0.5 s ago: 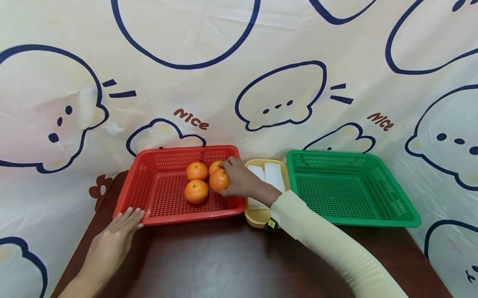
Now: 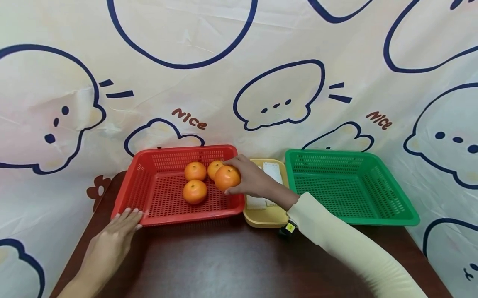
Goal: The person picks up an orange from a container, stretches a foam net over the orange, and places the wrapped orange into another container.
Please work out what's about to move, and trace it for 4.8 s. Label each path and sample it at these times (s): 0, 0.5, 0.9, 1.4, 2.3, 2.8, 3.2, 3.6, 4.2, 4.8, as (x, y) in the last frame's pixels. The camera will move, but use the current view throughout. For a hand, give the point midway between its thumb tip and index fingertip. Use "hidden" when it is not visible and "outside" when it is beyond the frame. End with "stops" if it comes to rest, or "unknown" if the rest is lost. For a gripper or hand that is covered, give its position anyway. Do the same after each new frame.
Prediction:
orange: (227, 179) (237, 194) (244, 207) (254, 227) (258, 258) stops
white foam net: (273, 175) (273, 175) (273, 175) (273, 175) (273, 175) (273, 175) (273, 175) (273, 175) (273, 186) (270, 184)
left hand: (137, 218) (188, 208) (232, 204) (248, 226) (254, 258) stops
right hand: (218, 179) (229, 194) (234, 209) (245, 229) (254, 259) (254, 258) (255, 259) (258, 215) (265, 177) (268, 172)

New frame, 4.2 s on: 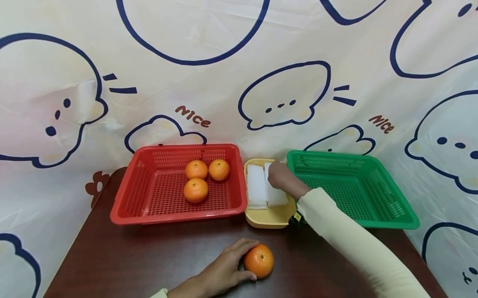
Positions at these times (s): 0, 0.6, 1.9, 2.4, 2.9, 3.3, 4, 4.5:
white foam net: (276, 187) (273, 185) (272, 183) (270, 192) (267, 200) (269, 205) (266, 206) (269, 213)
left hand: (254, 259) (255, 259) (254, 258) (253, 247) (248, 190) (253, 191) (251, 191) (256, 199)
right hand: (267, 178) (270, 173) (271, 175) (268, 183) (262, 191) (264, 196) (261, 189) (252, 214)

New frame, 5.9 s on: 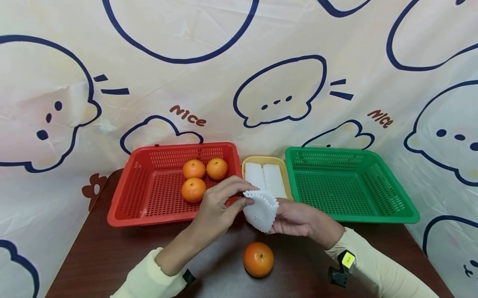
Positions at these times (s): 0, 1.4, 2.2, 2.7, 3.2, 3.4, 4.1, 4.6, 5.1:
white foam net: (261, 210) (273, 197) (257, 202) (260, 227) (260, 255) (259, 258) (258, 260) (261, 251) (257, 250)
left hand: (251, 197) (244, 199) (239, 193) (245, 212) (238, 239) (238, 241) (238, 241) (241, 237) (238, 237)

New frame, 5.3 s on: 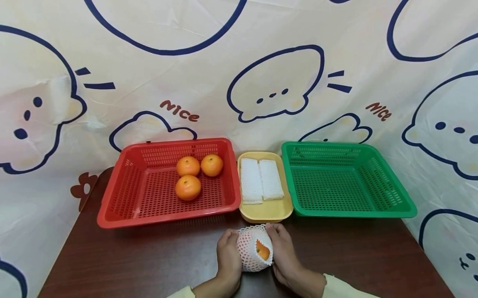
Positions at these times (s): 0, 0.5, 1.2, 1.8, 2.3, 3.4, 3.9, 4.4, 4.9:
orange: (255, 248) (254, 246) (256, 245) (250, 237) (261, 227) (272, 210) (308, 158) (303, 164) (304, 167)
white foam net: (255, 248) (254, 245) (256, 245) (250, 238) (261, 229) (272, 212) (306, 158) (302, 164) (302, 167)
left hand: (234, 236) (235, 231) (236, 229) (238, 220) unknown
right hand: (261, 225) (261, 221) (259, 221) (256, 227) (257, 220) (272, 203) (302, 158) (298, 163) (297, 166)

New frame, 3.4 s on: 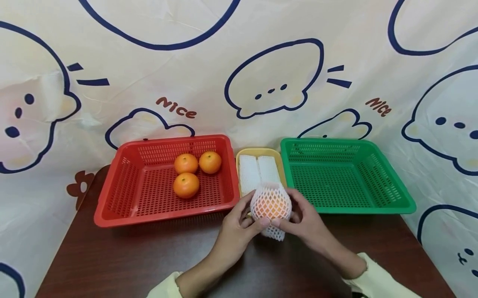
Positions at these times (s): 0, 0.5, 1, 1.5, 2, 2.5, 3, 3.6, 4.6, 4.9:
orange: (270, 208) (307, 155) (302, 161) (303, 164) (303, 164) (305, 164) stops
white foam net: (270, 210) (305, 155) (301, 161) (301, 164) (301, 165) (303, 165) (304, 166) (307, 164) stops
left hand: (258, 204) (294, 212) (301, 209) (303, 210) (304, 209) (306, 210) (304, 211) (249, 202) (122, 217) (120, 217)
right hand: (270, 200) (301, 155) (297, 160) (296, 163) (297, 163) (296, 161) (293, 157) (272, 166) (183, 176) (176, 183)

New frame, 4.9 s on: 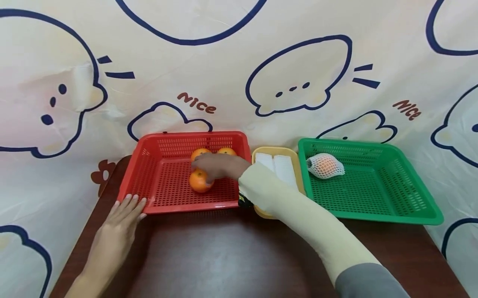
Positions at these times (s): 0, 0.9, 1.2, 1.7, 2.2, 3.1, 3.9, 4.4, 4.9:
orange: (201, 180) (194, 188) (196, 174) (223, 161) (251, 174) (274, 201) (277, 230) (274, 238) (273, 242)
left hand: (140, 207) (141, 206) (140, 206) (141, 205) (174, 198) (269, 201) (273, 230) (270, 239) (269, 241)
right hand: (193, 178) (184, 191) (185, 178) (212, 159) (242, 169) (268, 197) (272, 229) (269, 238) (268, 241)

